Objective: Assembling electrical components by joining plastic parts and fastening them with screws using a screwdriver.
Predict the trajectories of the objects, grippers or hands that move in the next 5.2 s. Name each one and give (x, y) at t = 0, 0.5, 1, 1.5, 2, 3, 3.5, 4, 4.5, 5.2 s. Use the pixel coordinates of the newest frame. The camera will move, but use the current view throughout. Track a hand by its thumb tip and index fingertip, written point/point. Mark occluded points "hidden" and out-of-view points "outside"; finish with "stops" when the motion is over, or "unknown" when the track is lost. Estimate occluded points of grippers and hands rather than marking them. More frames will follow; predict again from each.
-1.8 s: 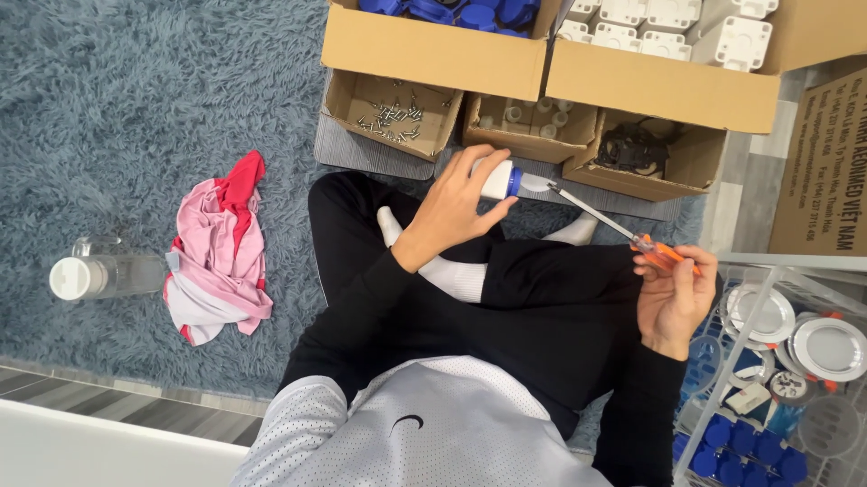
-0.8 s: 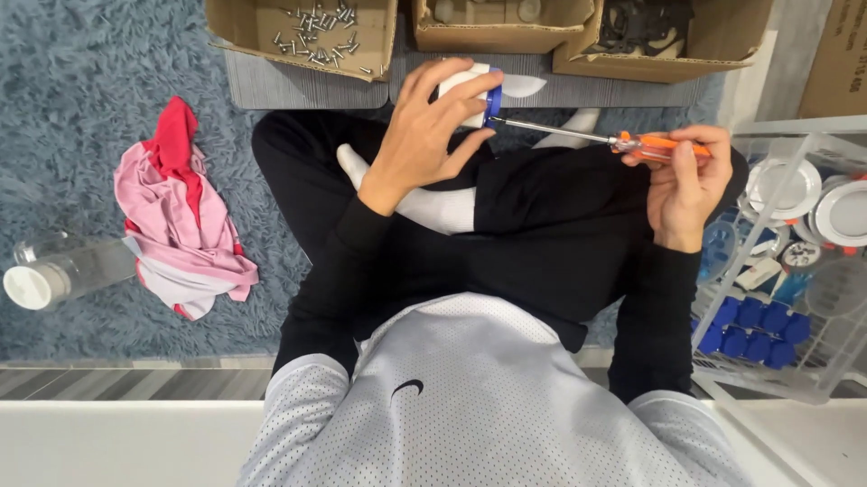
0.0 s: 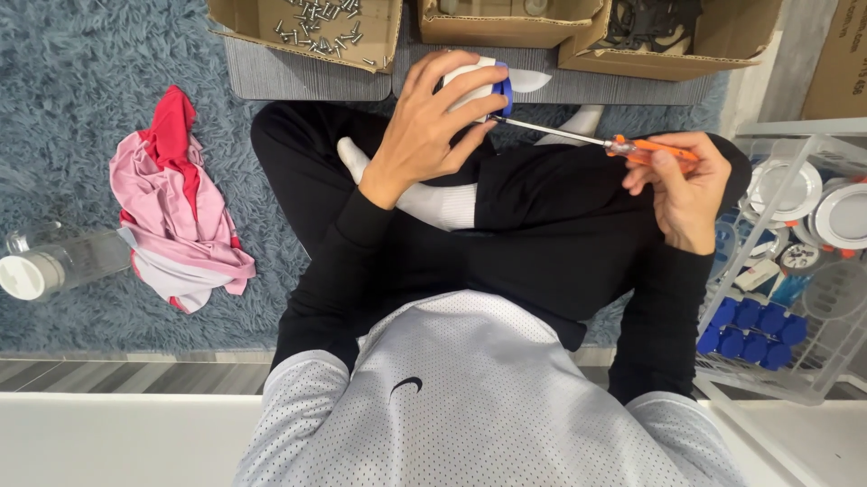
orange-handled screwdriver: (615, 146) (608, 141) (601, 141) (601, 142) (601, 140) (600, 138) (601, 135) (599, 140) (615, 141) (581, 179)
blue socket cover with hinged lid: (504, 91) (502, 84) (495, 91) (495, 96) (494, 94) (491, 91) (490, 91) (488, 92) (487, 91) (475, 100)
white plastic socket housing: (473, 89) (470, 80) (463, 87) (465, 90) (463, 91) (460, 88) (458, 87) (456, 85) (457, 87) (444, 93)
left hand: (492, 121)/(504, 101) (484, 116)/(502, 96) (484, 119)/(501, 100) (483, 119)/(497, 103) (483, 119)/(495, 103) (475, 119)/(493, 101) (473, 117)/(492, 101) (473, 116)/(488, 101) (480, 116)/(484, 105) (438, 146)/(448, 144)
right hand: (659, 154)/(658, 143) (643, 158)/(643, 140) (624, 152)/(638, 132) (635, 142)/(644, 118) (642, 130)/(638, 119) (632, 137)/(633, 118) (628, 145)/(645, 111) (629, 143)/(639, 118) (639, 160)/(652, 154) (607, 185)/(614, 179)

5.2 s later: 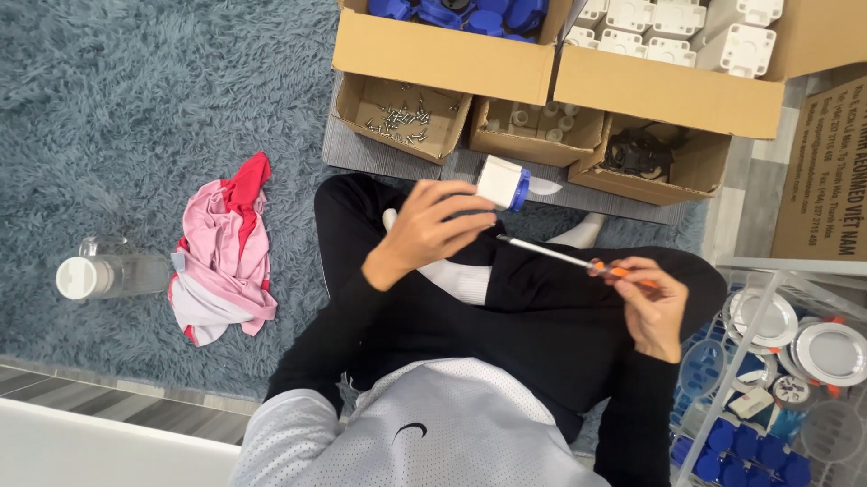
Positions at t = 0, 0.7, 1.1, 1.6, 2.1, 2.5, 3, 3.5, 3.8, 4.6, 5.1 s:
orange-handled screwdriver: (595, 268) (475, 350) (495, 368) (499, 359) (499, 359) (499, 359) (499, 359) (499, 359) (499, 359) (503, 359) (540, 311)
blue socket cover with hinged lid: (520, 189) (520, 189) (516, 191) (514, 183) (507, 178) (511, 230) (511, 272) (453, 241) (461, 246) (457, 234) (464, 242)
white plastic socket housing: (497, 181) (497, 181) (501, 186) (505, 194) (508, 187) (522, 173) stops
black rubber gasket: hidden hidden hidden hidden hidden hidden (527, 274) (610, 247) (748, 191) hidden hidden
left hand: (486, 218)/(494, 217) (488, 177)/(493, 161) (496, 214)/(528, 170) (510, 212)/(529, 178) (502, 206)/(523, 174) (525, 264)/(537, 226) (519, 304)/(521, 270) (472, 265)/(454, 234) (466, 273)/(456, 237) (434, 223)/(458, 213) (437, 225)/(469, 221)
right hand: (616, 281)/(623, 277) (494, 362)/(484, 341) (508, 372)/(502, 360) (497, 340)/(491, 340) (498, 338)/(492, 338) (529, 286)/(526, 276) (530, 270)/(529, 260) (620, 242)/(622, 246) (743, 198)/(759, 190) (468, 355)/(469, 351) (528, 312)/(518, 301)

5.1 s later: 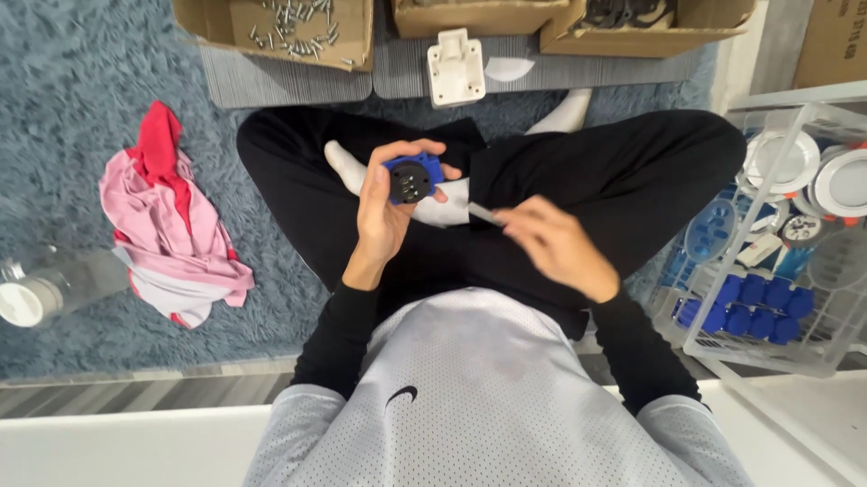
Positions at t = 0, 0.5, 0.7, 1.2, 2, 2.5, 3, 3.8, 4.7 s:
orange-handled screwdriver: (522, 230) (538, 211) (545, 207) (541, 204) (542, 207) (546, 208) (535, 209) (546, 204) (526, 210)
blue socket cover with hinged lid: (413, 179) (440, 189) (444, 190) (449, 186) (422, 178) (440, 184) (436, 179) (444, 173) (406, 183)
left hand: (375, 165)/(415, 148) (408, 174)/(451, 162) (415, 173)/(456, 166) (438, 165)/(463, 169) (400, 157)/(435, 153) (422, 156)/(451, 164) (425, 156)/(451, 160) (420, 147)/(450, 156) (382, 163)/(410, 154)
right hand: (509, 233)/(496, 223) (518, 205)/(498, 194) (526, 200)/(503, 194) (521, 195)/(492, 193) (517, 199)/(491, 192) (515, 196)/(481, 189) (498, 200)/(478, 187) (498, 194)/(481, 187) (482, 203)/(478, 197)

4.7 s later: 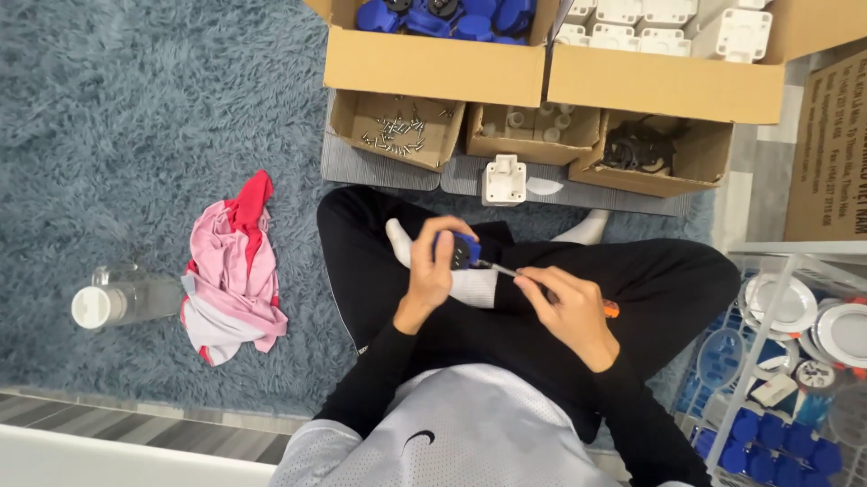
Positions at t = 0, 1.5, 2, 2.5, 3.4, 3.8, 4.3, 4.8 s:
orange-handled screwdriver: (555, 287) (514, 356) stops
blue socket cover with hinged lid: (461, 250) (503, 283) (510, 293) (510, 293) (506, 291) (504, 291) (503, 291) (513, 290)
left hand: (446, 231)/(468, 230) (508, 273)/(523, 266) (502, 268)/(522, 276) (505, 271)/(524, 288) (502, 264)/(516, 284) (503, 265)/(516, 279) (503, 266)/(512, 279) (506, 272)/(510, 298)
right hand: (519, 278)/(515, 273) (486, 288)/(502, 251) (492, 317)/(508, 264) (511, 317)/(513, 269) (490, 312)/(509, 261) (486, 310)/(507, 261) (484, 311)/(506, 263) (557, 284)/(523, 276)

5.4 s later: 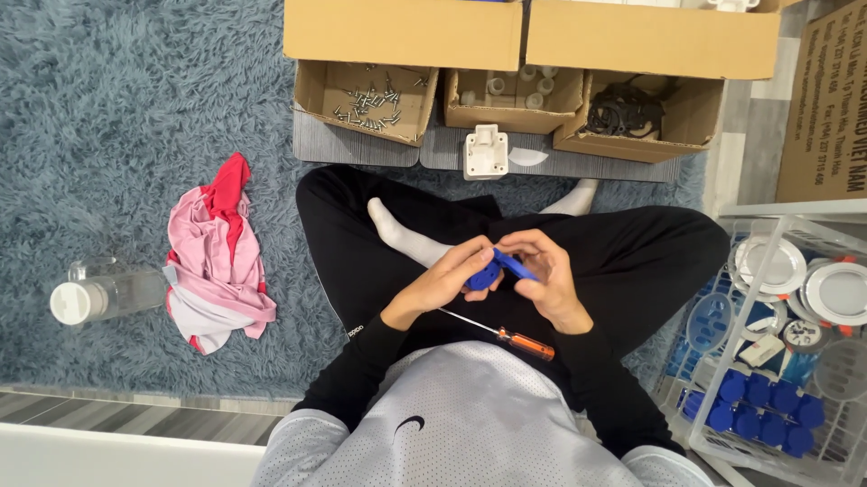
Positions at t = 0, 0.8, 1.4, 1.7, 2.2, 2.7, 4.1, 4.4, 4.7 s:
blue socket cover with hinged lid: (493, 269) (490, 260) (478, 245) (481, 247) (487, 243) (486, 242) (492, 258) stops
left hand: (490, 246)/(497, 272) (490, 251)/(502, 246) (495, 267)/(492, 218) (496, 270)/(489, 218) (477, 249)/(487, 219) (479, 254)/(481, 219) (490, 272)/(504, 245) (489, 276)/(497, 245) (489, 279)/(484, 240)
right hand: (516, 288)/(502, 241) (472, 283)/(495, 233) (507, 251)/(506, 222) (506, 254)/(504, 231) (509, 252)/(508, 230) (507, 257)/(507, 239) (493, 263)/(501, 228) (516, 256)/(512, 229) (538, 248)/(517, 229)

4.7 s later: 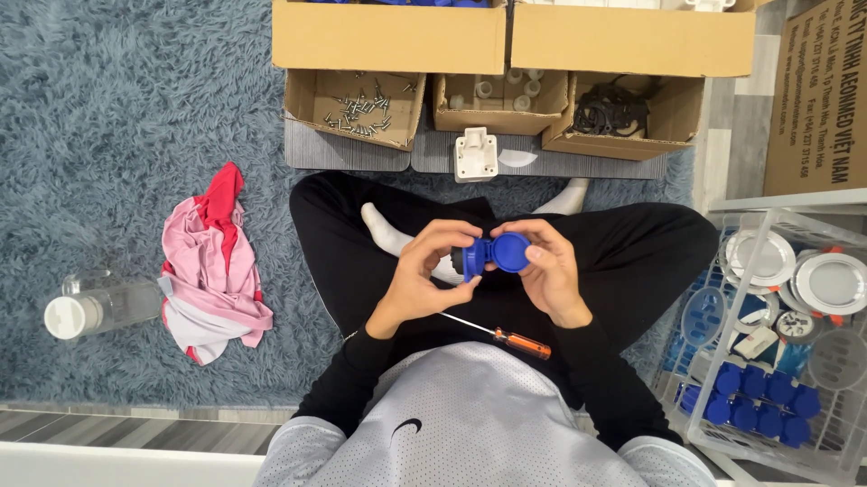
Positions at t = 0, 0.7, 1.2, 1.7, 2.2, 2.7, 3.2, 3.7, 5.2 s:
blue socket cover with hinged lid: (485, 256) (488, 253) (483, 255) (444, 185) hidden hidden hidden hidden hidden
left hand: (482, 278)/(475, 239) (486, 273)/(484, 229) (487, 272)/(488, 236) (457, 205)/(449, 166) (381, 33)/(353, 30) (488, 187)/(453, 143) (495, 175)/(460, 128) (495, 188)/(471, 136) (502, 191)/(474, 148)
right hand: (529, 246)/(508, 228) (518, 249)/(502, 225) (512, 247)/(492, 229) (486, 254)/(490, 238) (481, 252)/(485, 236) (481, 249)/(485, 234) (483, 247)/(489, 232) (486, 242)/(490, 233) (506, 182)/(505, 170)

